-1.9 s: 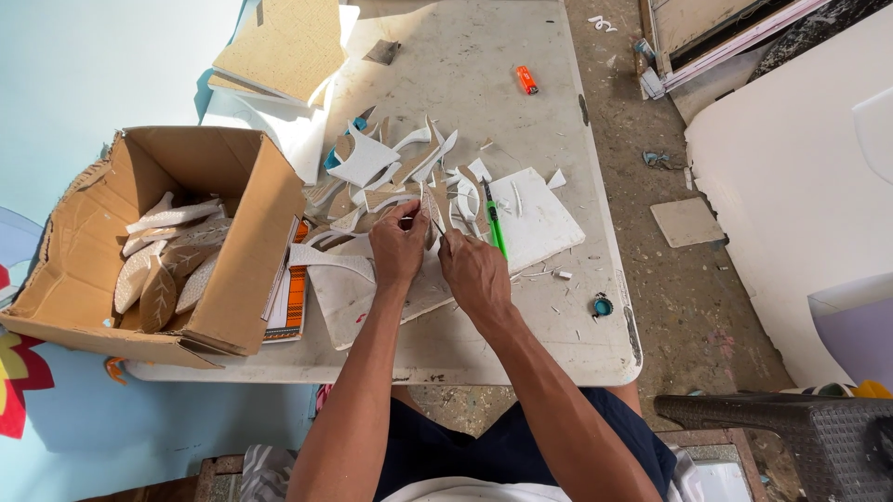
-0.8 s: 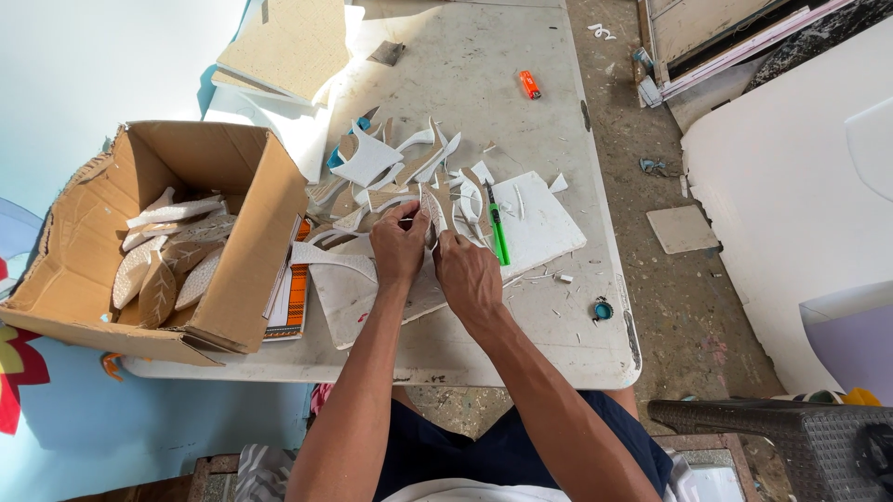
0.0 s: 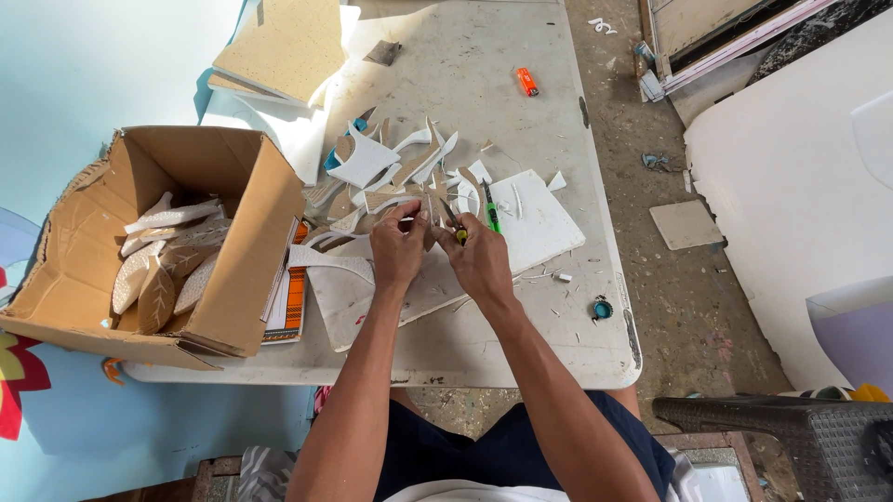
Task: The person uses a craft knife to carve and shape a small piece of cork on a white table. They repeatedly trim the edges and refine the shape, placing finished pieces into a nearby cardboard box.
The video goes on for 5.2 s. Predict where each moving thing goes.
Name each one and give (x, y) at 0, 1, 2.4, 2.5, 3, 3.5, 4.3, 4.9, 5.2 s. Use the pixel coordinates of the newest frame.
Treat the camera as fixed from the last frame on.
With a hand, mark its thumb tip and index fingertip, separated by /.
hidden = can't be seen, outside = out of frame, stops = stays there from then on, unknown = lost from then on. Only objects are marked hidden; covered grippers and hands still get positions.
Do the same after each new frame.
right hand: (436, 230)/(447, 229) (460, 244)/(452, 241) (448, 241)/(448, 247) (446, 242)/(449, 250) (442, 245)/(448, 250) (439, 250)/(445, 255) (463, 233)/(456, 231) (463, 234)/(458, 235) (466, 240)/(460, 239)

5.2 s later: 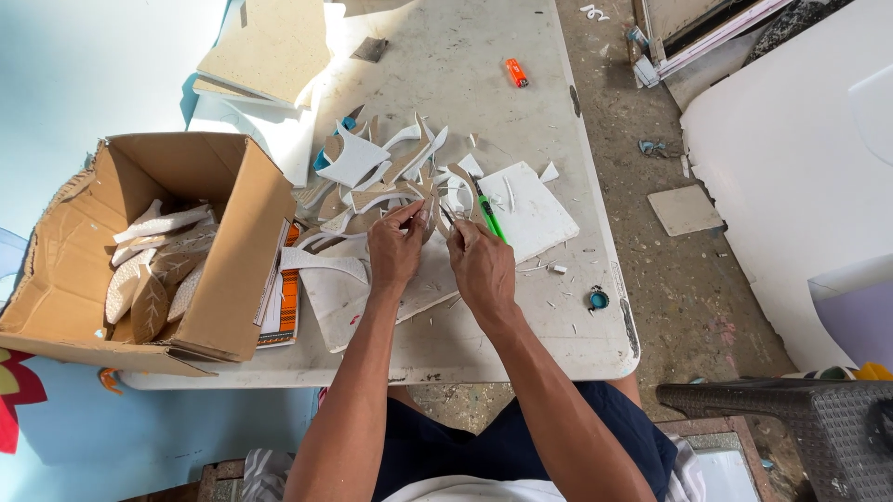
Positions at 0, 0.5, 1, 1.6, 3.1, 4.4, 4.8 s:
leaf-shaped brown and white cork piece: (428, 218) (428, 218) (430, 218) (430, 219) (451, 210) (456, 226) (459, 228)
yellow-handled craft knife: (452, 223) (444, 227) (447, 228) (451, 228) (480, 237) (476, 238) (473, 239)
left hand: (425, 212)/(424, 200) (425, 213)/(423, 201) (427, 216)/(426, 202) (427, 214)/(425, 201) (441, 222)/(438, 203) (436, 225)/(451, 218) (439, 223)/(452, 216)
right hand: (459, 234)/(453, 234) (450, 235)/(450, 237) (457, 246)/(451, 230) (459, 238)/(459, 226) (484, 241)/(483, 229) (474, 240)/(469, 244) (475, 243)/(470, 248)

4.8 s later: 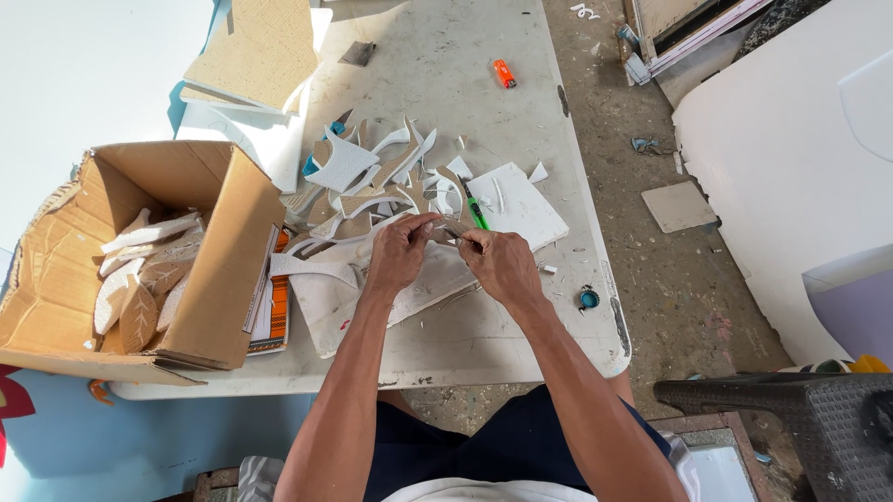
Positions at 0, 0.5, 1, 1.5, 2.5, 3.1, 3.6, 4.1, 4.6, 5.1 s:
leaf-shaped brown and white cork piece: (448, 230) (444, 231) (448, 231) (449, 230) (443, 228) (423, 223) stops
yellow-handled craft knife: (462, 241) (468, 239) (462, 243) (460, 242) (486, 234) (479, 229) (440, 239) (434, 237) (429, 239) (424, 235)
left hand: (428, 226)/(441, 218) (428, 226)/(441, 220) (429, 227)/(442, 221) (428, 226)/(441, 219) (427, 226)/(435, 216) (408, 209)/(405, 210) (408, 208)/(406, 209) (407, 208)/(406, 209) (407, 208)/(406, 211) (402, 208)/(398, 213)
right hand: (464, 245)/(460, 250) (473, 244)/(469, 244) (465, 253)/(461, 249) (460, 253)/(460, 251) (477, 229)/(477, 219) (477, 241)/(474, 235) (441, 248)/(435, 247) (440, 244)/(431, 241) (436, 247)/(429, 247) (432, 242)/(429, 246)

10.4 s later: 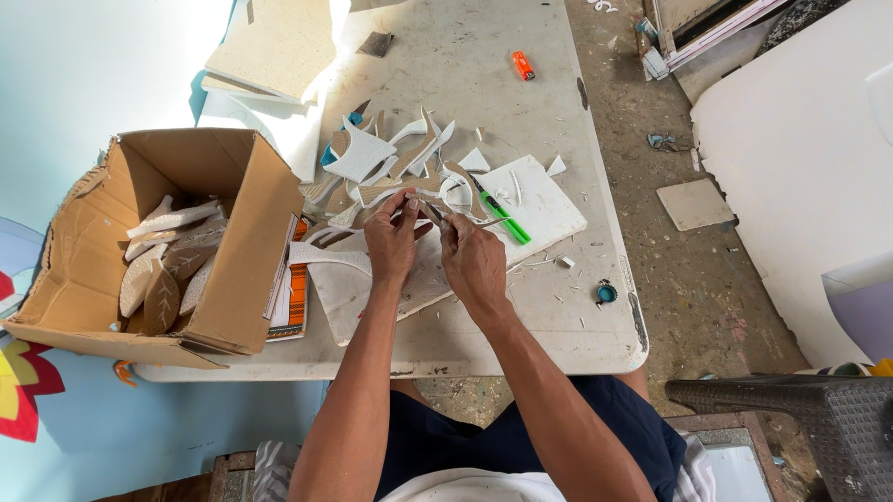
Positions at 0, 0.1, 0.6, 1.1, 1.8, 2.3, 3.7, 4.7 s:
yellow-handled craft knife: (444, 220) (443, 221) (440, 225) (445, 223) (440, 226) (443, 221) (458, 206) (485, 200)
right hand: (451, 228)/(443, 229) (449, 227)/(443, 230) (450, 236)/(443, 236) (450, 230)/(442, 227) (450, 236)/(441, 234) (449, 229)/(442, 226) (461, 219)/(460, 208) (460, 197)/(463, 188)

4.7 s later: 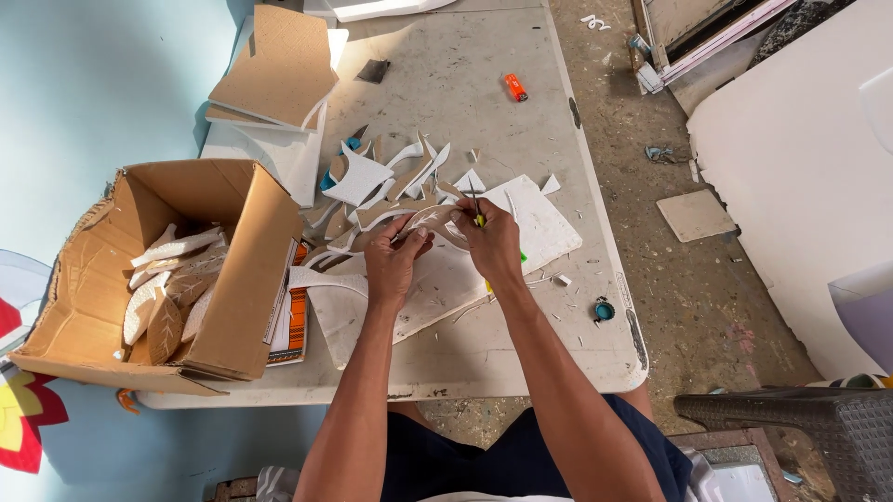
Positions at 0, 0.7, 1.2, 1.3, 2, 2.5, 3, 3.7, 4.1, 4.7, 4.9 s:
leaf-shaped brown and white cork piece: (433, 220) (407, 228) (418, 234) (419, 235) (421, 237) (422, 238) (419, 236) stops
yellow-handled craft knife: (479, 219) (465, 237) (449, 247) (453, 247) (442, 251) (441, 252) (440, 253) (440, 264) (450, 266) (477, 237) (470, 242)
left hand: (424, 229)/(418, 215) (398, 219)/(364, 201) (415, 218)/(410, 212) (416, 217)/(412, 211) (417, 221)/(411, 215) (419, 221)/(414, 214) (417, 221)/(411, 214) (417, 221)/(411, 215) (411, 219)/(405, 213) stops
right hand: (454, 217)/(457, 208) (464, 245)/(458, 238) (454, 257)/(451, 250) (454, 254)/(452, 246) (450, 259)/(447, 267) (452, 261)/(447, 270) (451, 263)/(445, 271) (450, 276)/(441, 280) (455, 270)/(445, 272) (461, 240)/(456, 239) (448, 241)/(449, 243)

